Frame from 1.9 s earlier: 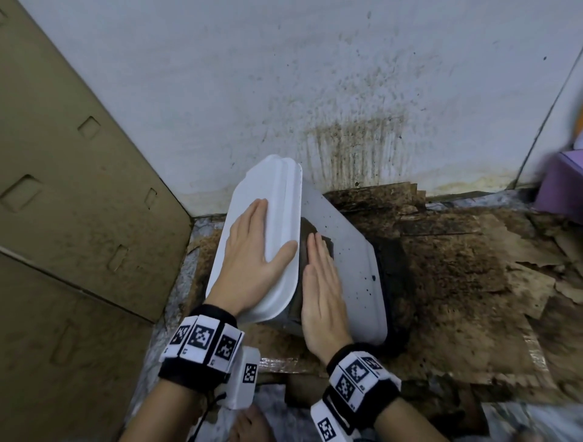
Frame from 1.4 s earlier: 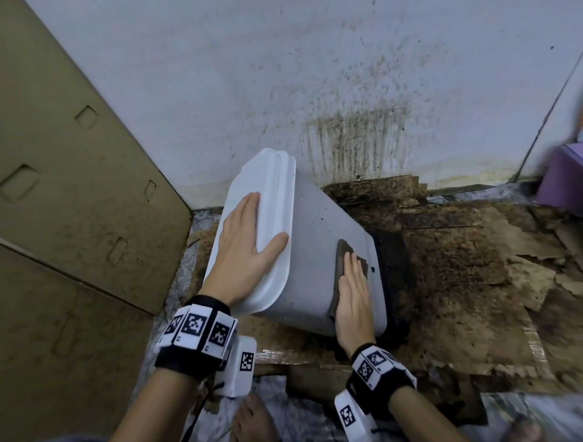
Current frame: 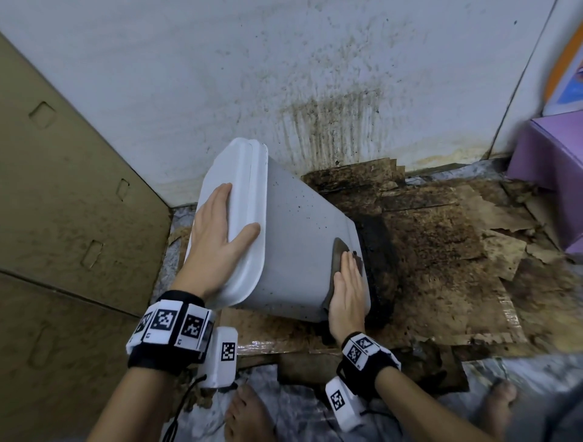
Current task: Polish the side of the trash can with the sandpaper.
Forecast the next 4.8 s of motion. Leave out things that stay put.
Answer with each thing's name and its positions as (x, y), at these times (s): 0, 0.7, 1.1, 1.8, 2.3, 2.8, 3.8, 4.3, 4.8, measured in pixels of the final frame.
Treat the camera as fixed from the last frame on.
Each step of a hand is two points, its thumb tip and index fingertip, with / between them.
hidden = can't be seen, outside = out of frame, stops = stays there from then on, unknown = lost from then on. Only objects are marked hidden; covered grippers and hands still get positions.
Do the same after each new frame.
gray trash can with white lid: (278, 237) (281, 237) (281, 237) (272, 239) (270, 239) (275, 237) (265, 235) (263, 232) (263, 230)
dark folded sandpaper: (343, 272) (342, 268) (351, 276) (294, 247) (349, 279) (331, 261) (284, 205) (283, 198) (290, 200)
left hand: (252, 223)/(229, 183) (263, 223)/(237, 181) (267, 223)/(240, 179) (256, 222)/(228, 181) (255, 223)/(227, 182) (263, 221)/(235, 179) (255, 220)/(229, 177) stops
right hand: (340, 274)/(345, 253) (345, 272)/(345, 250) (354, 272)/(356, 254) (294, 251)/(297, 222) (350, 278)/(357, 261) (327, 261)/(333, 240) (278, 202)/(282, 177) (276, 197)/(280, 171) (284, 201)/(289, 175)

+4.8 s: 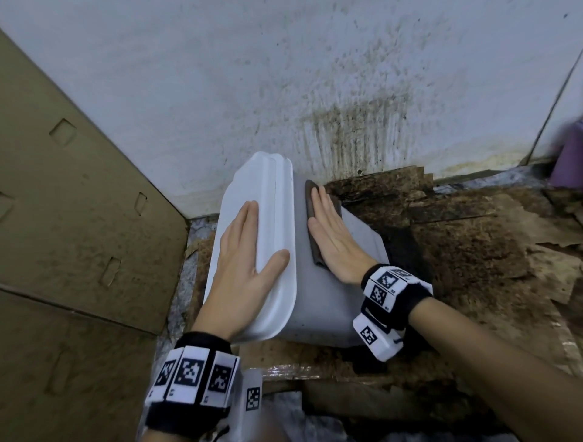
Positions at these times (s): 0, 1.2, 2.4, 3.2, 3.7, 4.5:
gray trash can with white lid: (293, 257) (304, 260) (311, 258) (300, 256) stops
dark folded sandpaper: (318, 219) (342, 258) (368, 261) (302, 229) (336, 222) (344, 237)
left hand: (284, 249)/(255, 199) (270, 252)/(243, 204) (277, 250)/(251, 202) (270, 249)/(242, 202) (277, 249)/(249, 200) (268, 250)/(244, 202)
right hand: (311, 220)/(316, 191) (324, 253)/(335, 227) (361, 258)/(375, 247) (292, 237)/(293, 199) (334, 222)/(340, 199) (331, 239)/(339, 212)

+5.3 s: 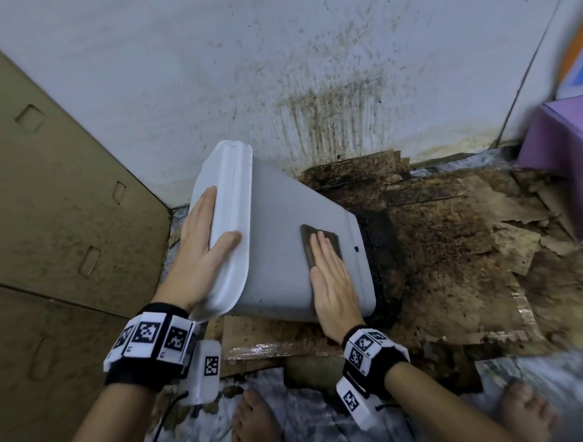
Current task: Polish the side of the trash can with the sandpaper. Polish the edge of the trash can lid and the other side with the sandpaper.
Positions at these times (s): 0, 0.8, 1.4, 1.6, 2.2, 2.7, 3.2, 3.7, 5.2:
gray trash can with white lid: (278, 241) (278, 237) (276, 236) (275, 235) (276, 236) (273, 238) (276, 235) (301, 227) (343, 240)
dark folded sandpaper: (320, 255) (352, 265) (280, 251) (277, 251) (297, 245) (300, 238) (297, 211) (344, 181) (420, 198)
left hand: (236, 229)/(211, 186) (243, 226)/(219, 182) (244, 225)/(221, 183) (241, 226)/(220, 183) (242, 226)/(218, 183) (245, 225)/(221, 182) (275, 216)/(244, 172) (322, 186)/(309, 164) (315, 206)/(297, 182)
right hand: (317, 266)/(316, 236) (347, 273)/(351, 247) (270, 249)/(271, 211) (263, 250)/(267, 211) (283, 256)/(295, 224) (297, 252)/(294, 224) (315, 196)/(294, 175) (338, 191)/(347, 158) (356, 219)/(422, 188)

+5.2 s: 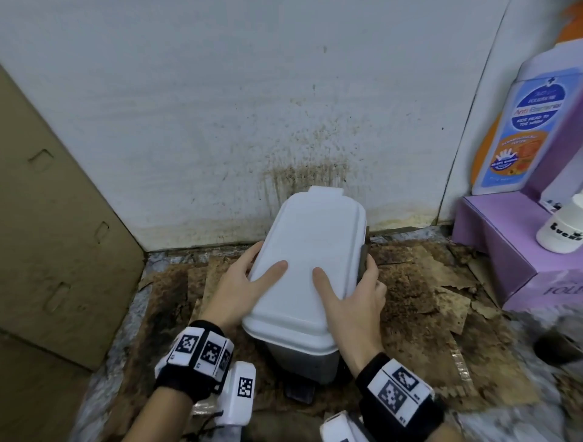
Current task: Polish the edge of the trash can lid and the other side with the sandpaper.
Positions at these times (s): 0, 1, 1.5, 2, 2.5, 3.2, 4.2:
gray trash can with white lid: (306, 287) (305, 280) (307, 280) (307, 282) (308, 284) (318, 280) (318, 284)
dark folded sandpaper: (363, 259) (354, 204) (371, 210) (392, 235) (385, 217) (415, 243) (409, 262)
left hand: (286, 258)/(273, 238) (282, 276)/(249, 261) (277, 272)/(255, 246) (256, 248)/(240, 238) (262, 268)/(228, 266) (252, 230)/(228, 223) (253, 240)/(243, 230)
right hand: (316, 271)/(367, 252) (327, 211)/(354, 187) (340, 218)/(371, 197) (343, 238)/(393, 228) (368, 210)/(381, 202) (389, 237)/(415, 232) (416, 241)/(404, 256)

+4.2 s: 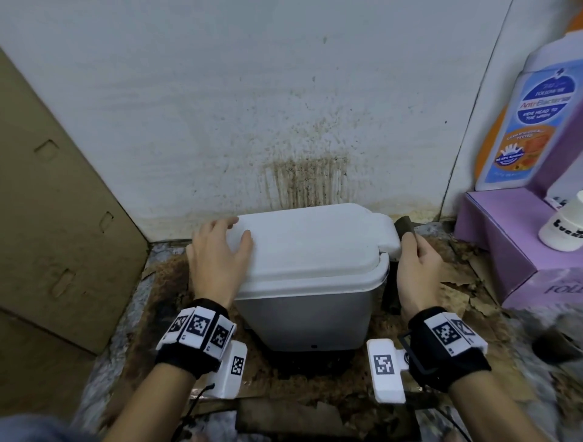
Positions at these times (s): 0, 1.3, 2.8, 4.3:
gray trash can with white lid: (310, 275) (243, 272) (237, 266) (238, 268)
dark folded sandpaper: (401, 255) (259, 244) (267, 249) (314, 279)
left hand: (246, 231)/(238, 221) (253, 211)/(259, 189) (238, 209)/(244, 184) (232, 208)/(239, 183)
right hand: (409, 235)/(395, 249) (271, 217)/(258, 208) (271, 247)/(273, 221) (322, 275)/(322, 254)

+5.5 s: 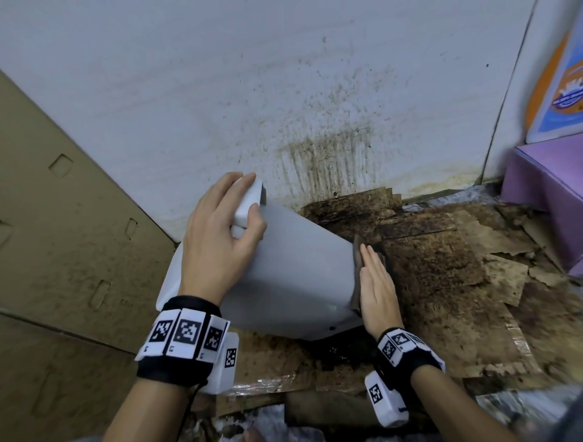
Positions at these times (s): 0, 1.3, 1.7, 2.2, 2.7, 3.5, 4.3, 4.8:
dark folded sandpaper: (359, 273) (360, 273) (354, 270) (296, 251) (351, 271) (279, 242) (306, 246) (308, 250)
left hand: (252, 206)/(252, 178) (241, 208)/(247, 181) (239, 209)/(247, 182) (239, 211)/(245, 184) (234, 212)/(241, 184) (238, 211)/(244, 183) (244, 209)/(249, 180) (241, 207)/(247, 181)
right hand: (367, 267)/(364, 245) (363, 267)/(365, 246) (355, 264)/(357, 241) (297, 250)/(296, 218) (359, 271)/(357, 247) (284, 233)/(284, 204) (309, 235)/(307, 213) (304, 251)/(305, 221)

